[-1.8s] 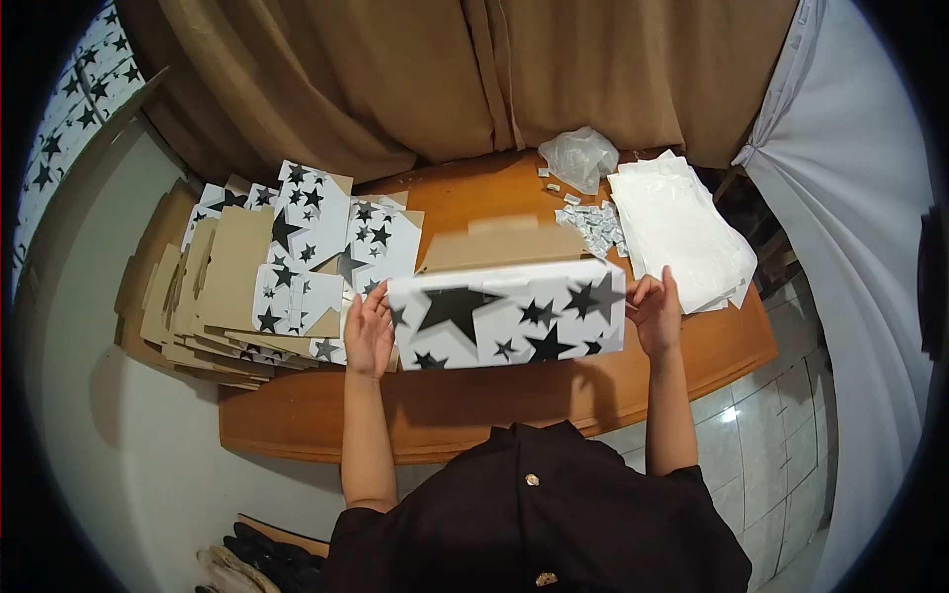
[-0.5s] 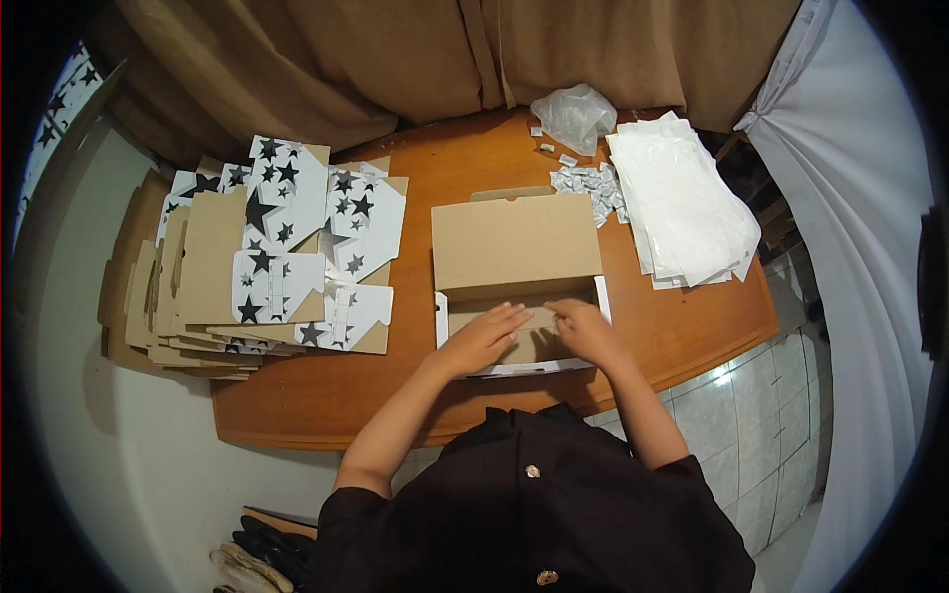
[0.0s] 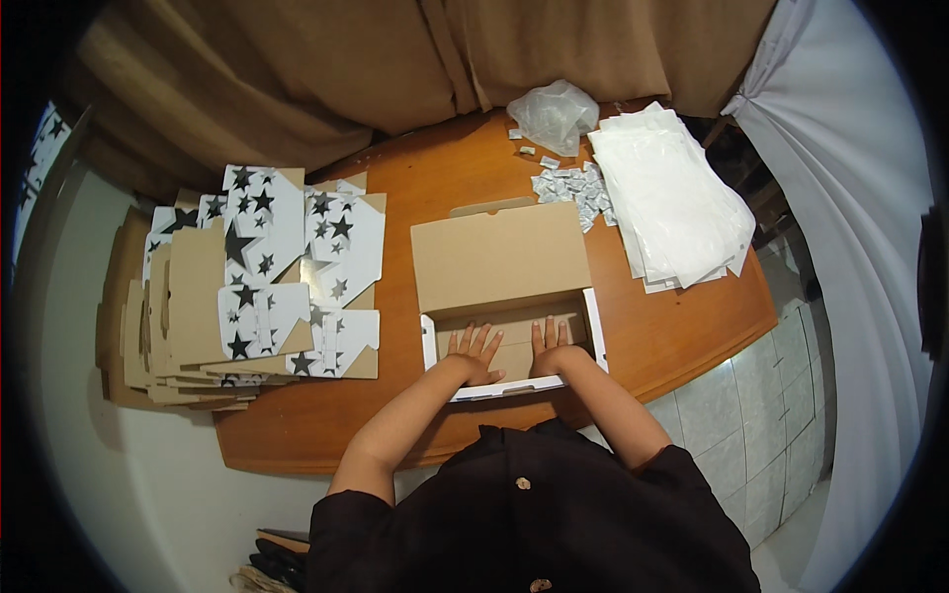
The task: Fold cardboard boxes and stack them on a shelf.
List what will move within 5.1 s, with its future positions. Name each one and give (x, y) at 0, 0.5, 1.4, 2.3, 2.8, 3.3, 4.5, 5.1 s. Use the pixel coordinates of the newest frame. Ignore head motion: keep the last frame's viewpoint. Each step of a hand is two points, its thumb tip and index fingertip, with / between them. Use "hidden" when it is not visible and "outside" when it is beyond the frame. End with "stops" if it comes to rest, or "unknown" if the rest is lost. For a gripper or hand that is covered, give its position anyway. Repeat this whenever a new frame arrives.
white tissue paper sheet: (669, 196) (669, 196) (673, 198) (626, 220) (513, 206) (475, 242) (510, 312) (514, 328)
left hand: (504, 377)/(499, 333) (497, 367)/(494, 333) (513, 337)/(508, 312) (500, 272)/(494, 261) (438, 222)/(447, 223) (424, 320)/(428, 313) (532, 348)/(553, 325) (532, 355)/(546, 334)
right hand: (529, 383)/(535, 324) (577, 268)/(567, 249) (685, 279)/(685, 285) (596, 283)/(580, 279) (533, 344)/(534, 312) (517, 350)/(505, 309) (584, 402)/(570, 385) (580, 391)/(575, 379)

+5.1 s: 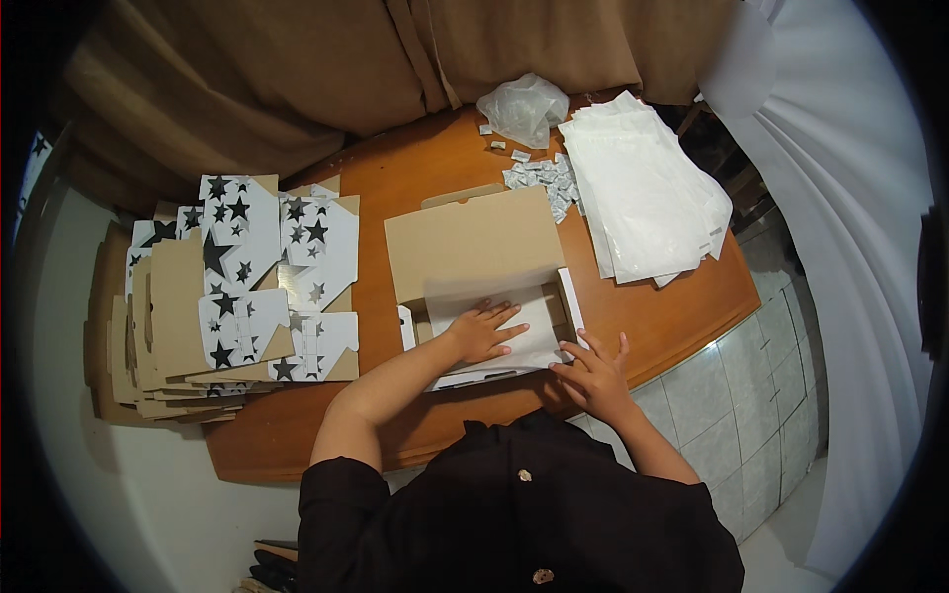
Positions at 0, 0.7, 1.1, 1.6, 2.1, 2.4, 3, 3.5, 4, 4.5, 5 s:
star-patterned cardboard shoebox: (483, 289) (483, 289) (483, 289) (483, 289) (483, 289) (483, 289) (483, 289) (483, 289) (483, 289) (489, 294) (490, 316)
small silica gel packet: hidden hidden (563, 215) (583, 234) (576, 281) (526, 326) (525, 319) (524, 316) (507, 324) (507, 324) hidden
left hand: (512, 350)/(525, 328) (515, 356)/(519, 337) (466, 384)/(466, 379) (466, 374)/(471, 359) (461, 328)/(458, 322) (465, 328)/(463, 291) (459, 315)/(464, 312) (480, 360)/(477, 339) (431, 353)/(428, 334) (466, 383)/(474, 375) (468, 378)/(482, 367)
right hand: (562, 383)/(555, 371) (566, 246)/(562, 234) (558, 229)/(563, 219) (588, 239)/(594, 240) (584, 289)/(590, 285) (537, 331)/(540, 328) (531, 326)/(530, 326) (536, 326)/(537, 320) (568, 272)/(578, 242) (564, 237)/(585, 216) (537, 308)/(618, 266)

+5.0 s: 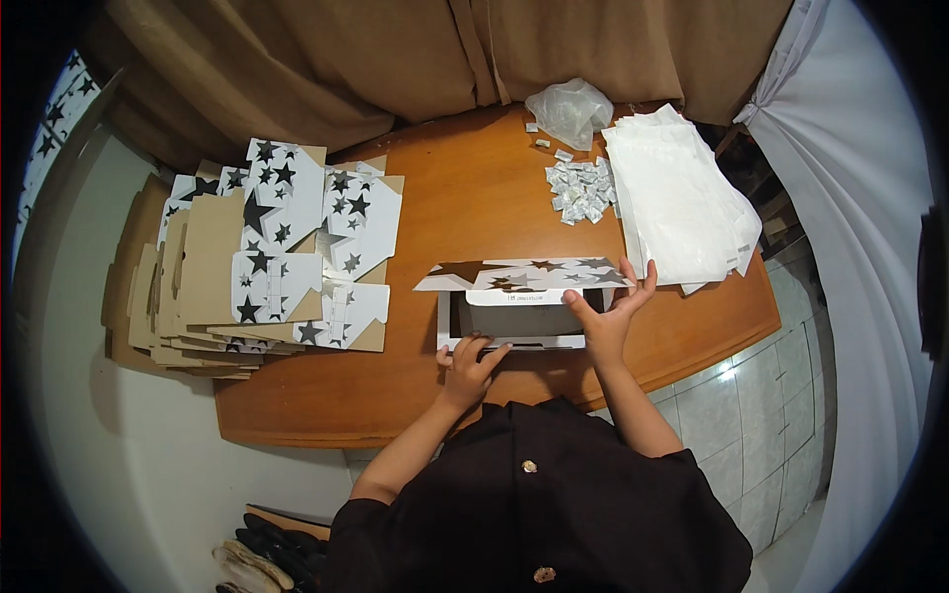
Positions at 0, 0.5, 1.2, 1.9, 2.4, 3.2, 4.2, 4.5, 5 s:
star-patterned cardboard shoebox: (522, 301) (522, 302) (524, 302) (524, 291) (522, 290) (513, 290) (428, 271) (262, 313) hidden
left hand: (492, 361)/(507, 352) (505, 376)/(517, 366) (490, 353)/(493, 334) (490, 344)/(493, 326) (492, 345)/(492, 327) (473, 335)/(472, 318) (341, 320)/(338, 306) (201, 449)/(188, 403) unknown
right hand: (569, 293)/(649, 263) (558, 343)/(592, 310) (565, 347)/(586, 318) (530, 352)/(527, 344) (528, 349)/(525, 338) (588, 305)/(596, 285) (541, 365)/(562, 259) (414, 368)/(449, 288) unknown

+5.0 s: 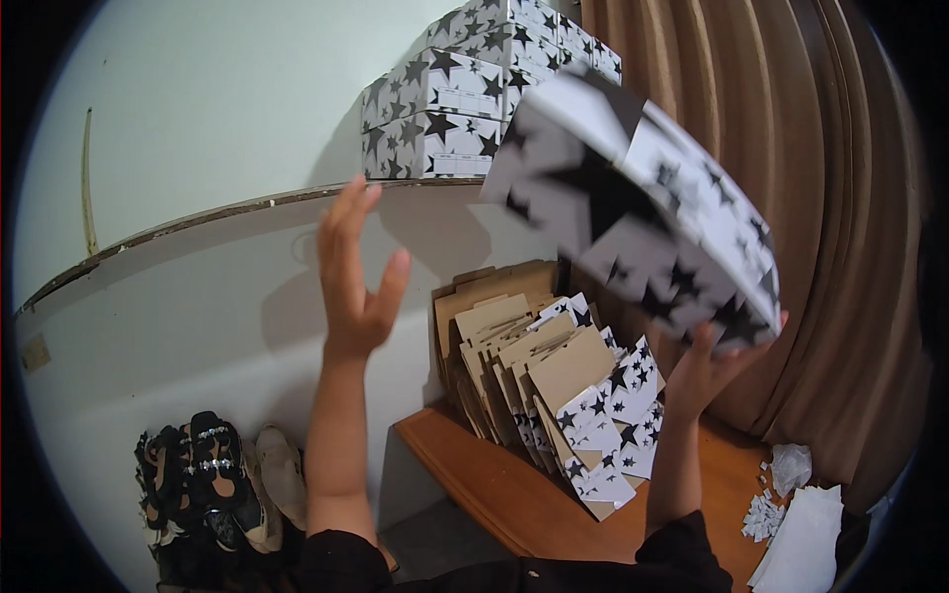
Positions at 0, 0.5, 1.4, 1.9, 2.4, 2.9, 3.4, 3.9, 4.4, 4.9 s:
star-patterned cardboard shoebox: (638, 208) (525, 31) (415, 34) (402, 42) hidden hidden hidden hidden hidden hidden
star-patterned cardboard shoebox: (593, 400) (593, 400) (593, 400) (593, 400) (593, 400) (593, 400) (593, 392) (625, 379) (694, 462) (715, 501)
left hand: (406, 261)/(364, 188) (366, 198)/(362, 152) (373, 207)/(367, 162) (371, 210)/(366, 160) (371, 262)/(375, 211) (534, 492)/(538, 469) (561, 458)/(577, 434) (610, 412)/(616, 402) (606, 442)/(614, 445) (616, 473)/(638, 479)
right hand: (710, 323)/(776, 312) (574, 57)/(676, 21) (449, 27)/outside (435, 56)/(458, 22) (555, 323)/(549, 301) (596, 507)/(612, 491) (613, 531)/(625, 510) (663, 506)/(672, 492) (765, 529)/(769, 525) (764, 560)/(759, 545)

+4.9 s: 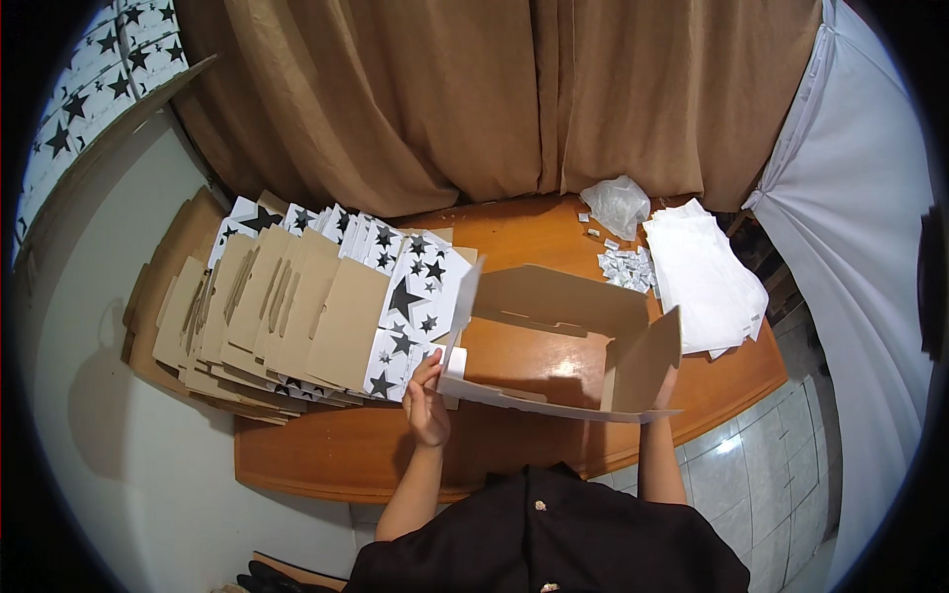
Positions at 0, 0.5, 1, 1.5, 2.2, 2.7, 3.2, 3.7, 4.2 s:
star-patterned cardboard shoebox: (556, 344) (531, 414) (525, 427) (541, 410) (559, 390) (569, 394) (563, 399) (551, 393) (554, 402)
left hand: (406, 385)/(437, 368) (433, 383)/(436, 372) (429, 391)/(440, 384) (434, 383)/(457, 375) (467, 331)/(487, 329) (483, 341)/(503, 346) (488, 359)/(504, 371) (440, 357)/(442, 346) (486, 381)/(489, 356)
right hand: (678, 349)/(656, 330) (622, 361)/(604, 348) (604, 391)/(583, 396) (635, 363)/(614, 351) (633, 342)/(615, 348) (652, 348)/(630, 365) (637, 365)/(623, 374) (625, 375)/(626, 375) (624, 380)/(638, 349)

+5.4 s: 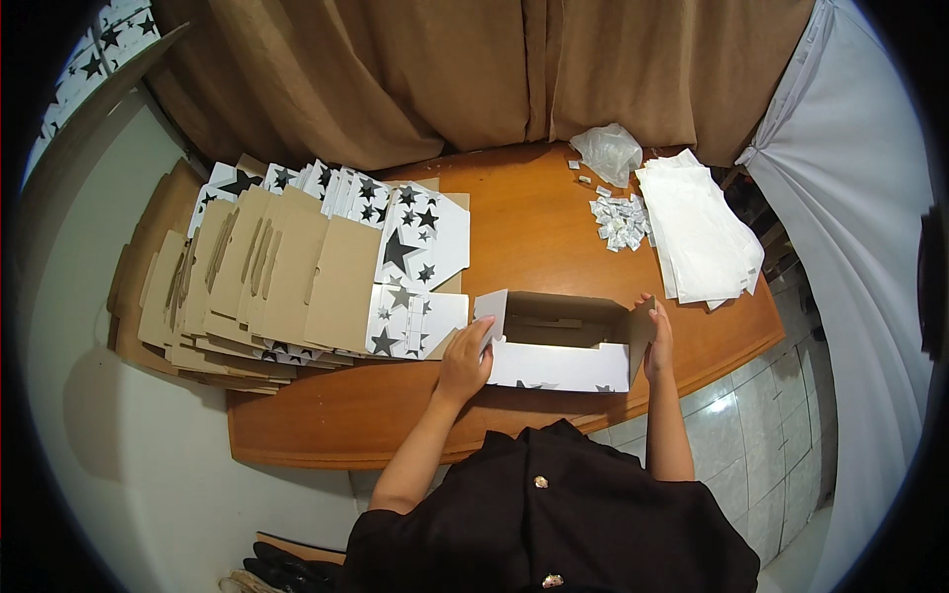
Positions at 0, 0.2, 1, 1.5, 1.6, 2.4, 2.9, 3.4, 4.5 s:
star-patterned cardboard shoebox: (560, 345) (560, 345) (550, 333) (554, 341) (554, 341) (548, 347) (548, 347) (567, 296) (560, 312)
left hand: (489, 347)/(489, 318) (492, 348)/(498, 327) (504, 359)/(507, 336) (500, 357)/(501, 330) (496, 353)/(490, 320) (506, 334)/(471, 298) (472, 306)/(455, 309) (467, 300)/(460, 278) (494, 378)/(497, 360)
right hand: (653, 311)/(644, 296) (651, 310)/(642, 295) (603, 330)/(613, 287) (611, 329)/(631, 293) (609, 333)/(632, 296) (595, 336)/(613, 312) (642, 316)/(629, 324) (685, 299)/(673, 310) (630, 365)/(640, 334)

